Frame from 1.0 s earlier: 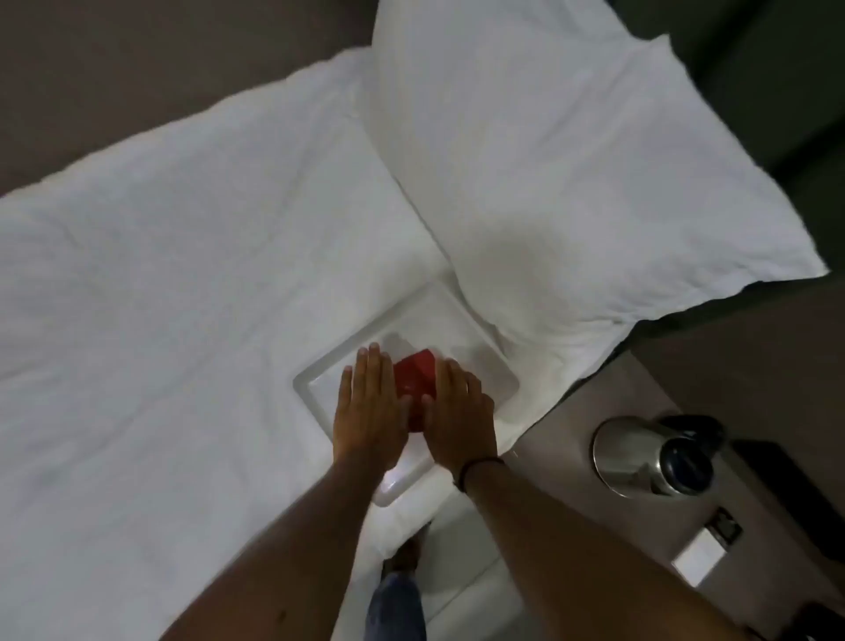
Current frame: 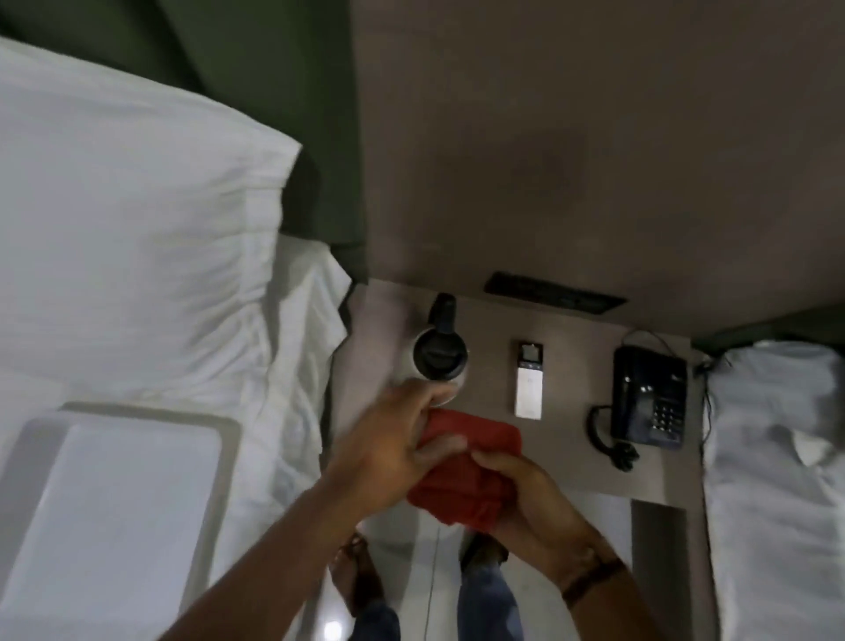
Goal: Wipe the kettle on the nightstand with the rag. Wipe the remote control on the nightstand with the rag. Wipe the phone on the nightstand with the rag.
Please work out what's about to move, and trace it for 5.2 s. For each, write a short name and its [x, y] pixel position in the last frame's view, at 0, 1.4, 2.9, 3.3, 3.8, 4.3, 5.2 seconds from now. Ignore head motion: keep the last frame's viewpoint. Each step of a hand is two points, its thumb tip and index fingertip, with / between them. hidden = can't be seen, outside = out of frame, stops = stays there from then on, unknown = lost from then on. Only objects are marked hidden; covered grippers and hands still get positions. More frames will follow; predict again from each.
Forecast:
red rag: [465, 468] [461, 329] [530, 354] [551, 370] [544, 391] [726, 382] [706, 384]
left hand: [463, 434]/[453, 386] [449, 389]/[445, 335] [542, 413]/[504, 385] [542, 412]/[504, 385] [536, 415]/[503, 384] [673, 445]/[617, 389] [665, 439]/[605, 393]
right hand: [461, 463]/[447, 444] [460, 328]/[449, 320] [525, 370]/[516, 346] [554, 360]/[549, 349] [540, 411]/[531, 381] [722, 380]/[721, 363] [704, 395]/[702, 364]

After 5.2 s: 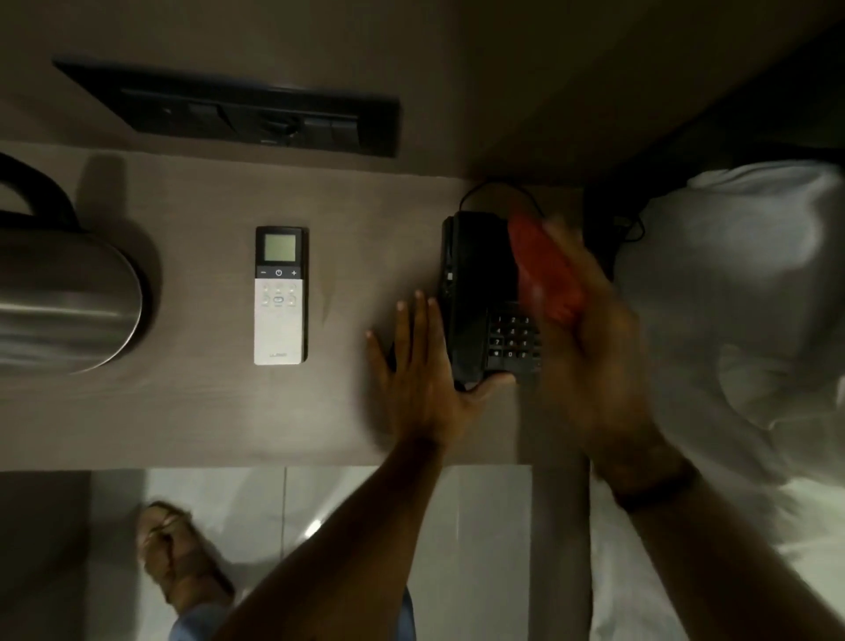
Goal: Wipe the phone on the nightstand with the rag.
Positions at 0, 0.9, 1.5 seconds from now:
red rag: [544, 271] [529, 257] [584, 459]
left hand: [508, 371]/[424, 301] [506, 371]/[424, 302] [482, 372]/[417, 312]
right hand: [538, 296]/[539, 228] [505, 285]/[519, 226] [610, 442]/[587, 404]

